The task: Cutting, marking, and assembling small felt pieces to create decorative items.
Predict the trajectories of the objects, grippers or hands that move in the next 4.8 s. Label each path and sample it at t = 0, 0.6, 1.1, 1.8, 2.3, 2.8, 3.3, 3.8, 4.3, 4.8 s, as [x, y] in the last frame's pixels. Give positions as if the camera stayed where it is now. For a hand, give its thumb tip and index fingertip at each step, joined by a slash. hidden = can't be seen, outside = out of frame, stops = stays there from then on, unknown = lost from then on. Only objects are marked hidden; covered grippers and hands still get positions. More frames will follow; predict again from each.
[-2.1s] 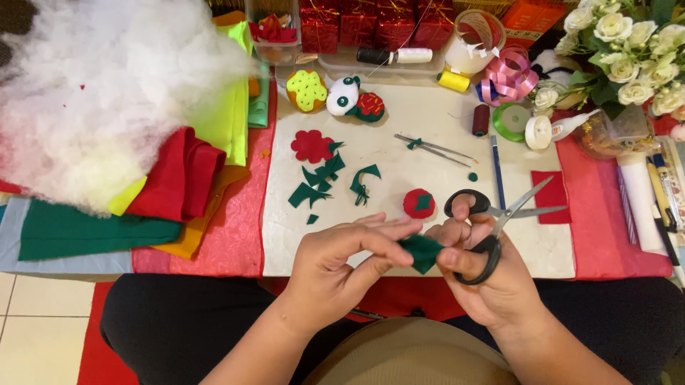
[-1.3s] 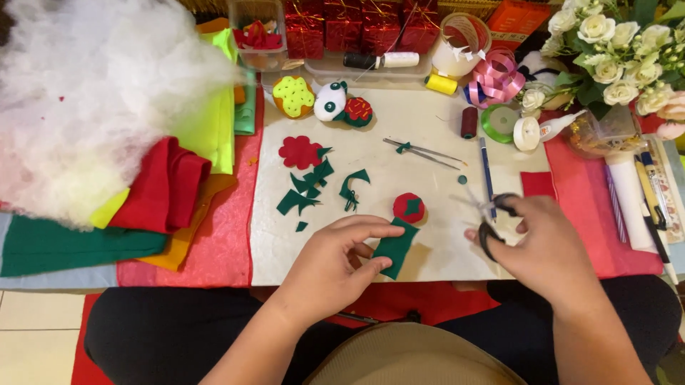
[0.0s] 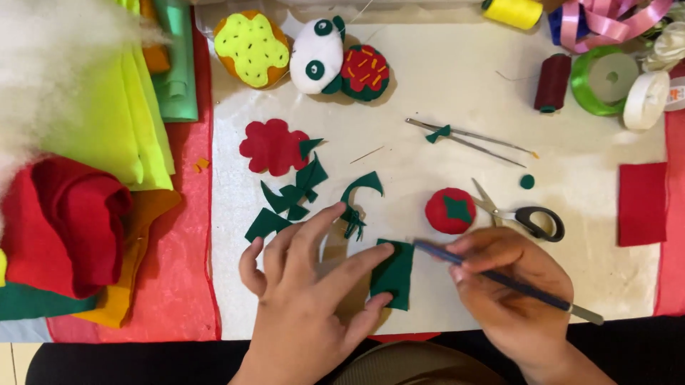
blue pencil: [505, 281] [489, 293] [483, 309] [469, 325] [474, 328] [484, 315] [470, 318] stops
left hand: [390, 295]/[384, 257] [369, 280]/[379, 260] [381, 291]/[401, 254] [373, 298]/[403, 265] [373, 297]/[403, 262] [373, 267]/[380, 230] [379, 274]/[370, 255] [377, 294]/[390, 286] stops
right hand: [455, 271]/[466, 270] [431, 291]/[446, 287] [421, 299]/[431, 299] [405, 298]/[419, 306] [405, 299]/[420, 309] [424, 295]/[433, 295] [409, 291]/[421, 301] [411, 296]/[425, 308] [413, 290]/[422, 297] [411, 290]/[420, 300]

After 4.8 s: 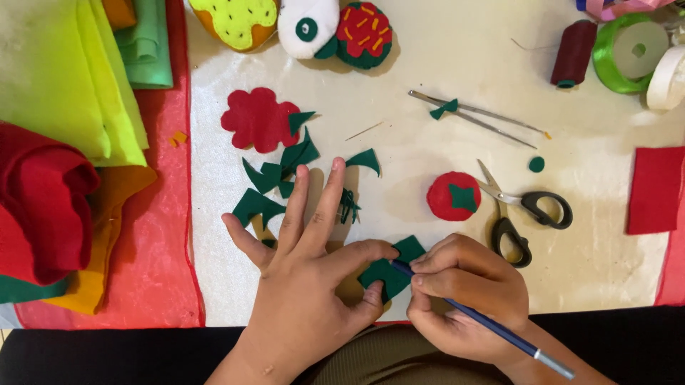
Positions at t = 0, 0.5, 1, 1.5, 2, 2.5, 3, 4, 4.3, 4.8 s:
blue pencil: [481, 319] [528, 335] [492, 333] [494, 337] [496, 335] [519, 326] [494, 330] [501, 329] [490, 331] [486, 335]
left hand: [373, 285]/[389, 269] [370, 284]/[391, 269] [371, 287]/[391, 269] [370, 290]/[392, 269] [371, 288]/[393, 269] [373, 284]/[388, 264] [386, 277]/[384, 270] [387, 274]/[383, 271] [387, 281]/[400, 262] [386, 282]/[400, 262]
right hand: [410, 279]/[419, 290] [455, 306]/[464, 312] [413, 294]/[434, 311] [418, 294]/[440, 315] [424, 288]/[438, 305] [444, 291]/[453, 293] [421, 286]/[434, 296] [433, 286]/[445, 290] [433, 283]/[440, 295] [426, 287]/[443, 308]

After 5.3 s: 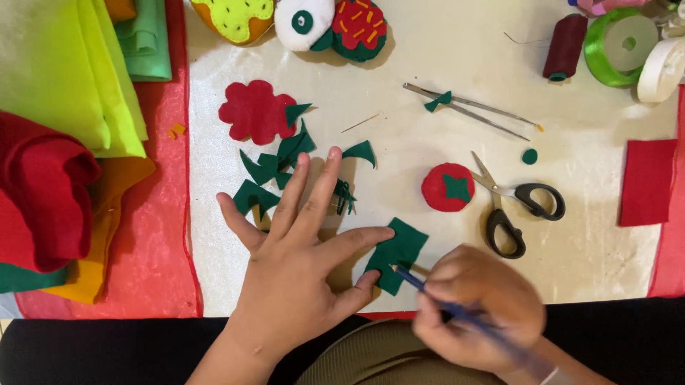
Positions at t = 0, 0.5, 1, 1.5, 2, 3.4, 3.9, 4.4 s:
blue pencil: [475, 324] [456, 327] [453, 329] [453, 332] [449, 331] [601, 171] stops
left hand: [375, 272]/[387, 244] [384, 280]/[389, 247] [383, 282]/[389, 248] [382, 282]/[389, 247] [381, 282]/[390, 247] [310, 232]/[274, 273] [312, 226]/[281, 274] [378, 250]/[376, 242]
right hand: [407, 297]/[410, 296] [410, 295]/[437, 300] [406, 295]/[433, 303] [406, 296]/[432, 307] [404, 297]/[435, 310] [583, 201]/[574, 176] [551, 201]/[576, 193] [517, 233]/[553, 203]

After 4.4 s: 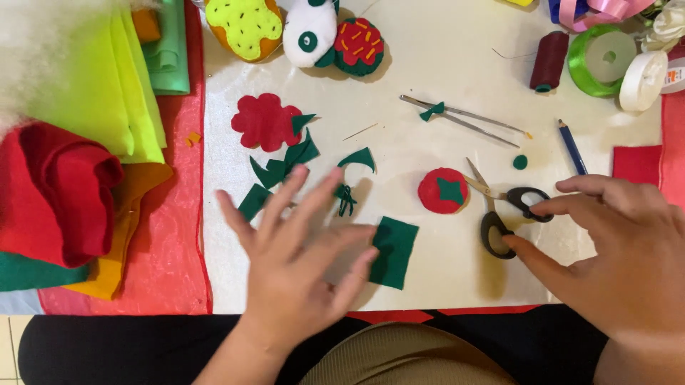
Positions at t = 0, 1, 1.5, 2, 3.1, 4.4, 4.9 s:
black-handled scissors: [499, 201] [511, 221] stops
green felt rectangle: [392, 252] [304, 186] [279, 176] [233, 198] stops
green felt star: [449, 190] [449, 190] [449, 190] [449, 190] [428, 228] [396, 380] outside
bunch of green felt scraps: [276, 173] [282, 176] [266, 178] [230, 178] stops
left hand: [376, 246]/[375, 239] [295, 194]/[285, 172] [407, 263]/[358, 167] [375, 239]/[329, 173] [426, 320]/[405, 242] outside [325, 340]/[289, 300]
right hand: [510, 234]/[543, 206] [472, 198]/[451, 174] [598, 154]/[638, 110] [451, 226]/[466, 185] [447, 237]/[430, 227] outside outside

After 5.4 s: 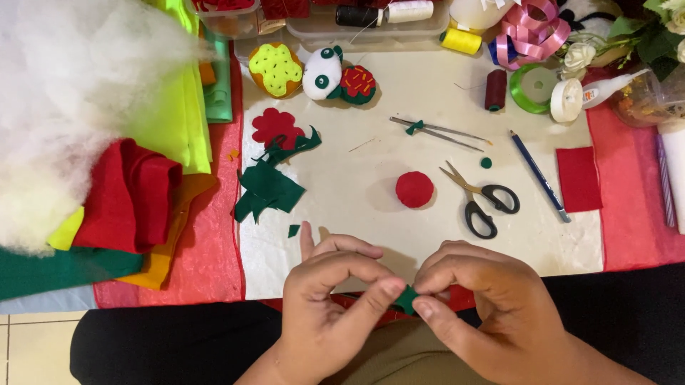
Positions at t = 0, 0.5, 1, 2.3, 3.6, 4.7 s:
green felt star: [406, 299] [405, 292] [427, 331] [432, 324] [418, 217] [412, 226]
red stuffed felt ball: [413, 189] [413, 189] [413, 189] [413, 189] [403, 225] [406, 227]
left hand: [401, 284]/[391, 293] [403, 307]/[373, 227] [386, 313]/[405, 334] [446, 366]/[367, 285] [403, 236]/[397, 184] [399, 237]/[408, 218]
right hand: [417, 300]/[417, 302] [429, 295]/[423, 295] [432, 312]/[457, 341] [460, 315]/[452, 310] [439, 223]/[432, 231] [443, 287]/[476, 222]

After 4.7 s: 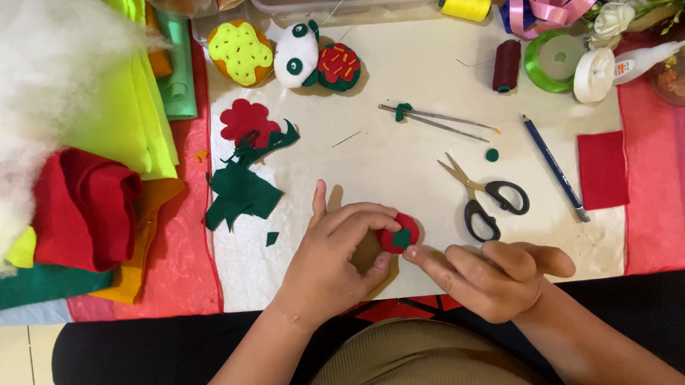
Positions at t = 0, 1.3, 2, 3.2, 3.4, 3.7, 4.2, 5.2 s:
green felt star: [401, 237] [409, 232] [416, 250] [416, 250] [416, 250] [416, 250] [416, 250] [399, 255]
red stuffed felt ball: [398, 233] [399, 232] [356, 197] stops
left hand: [386, 252]/[394, 232] [404, 249]/[402, 206] [396, 269]/[423, 249] [261, 209]/[270, 169] [266, 204]/[273, 166] [275, 207]/[279, 170] [293, 210]/[300, 178] [392, 257]/[423, 240]
right hand: [436, 305]/[476, 232] [424, 229]/[435, 235] [427, 275]/[432, 255] outside outside outside outside [516, 230]/[492, 238]

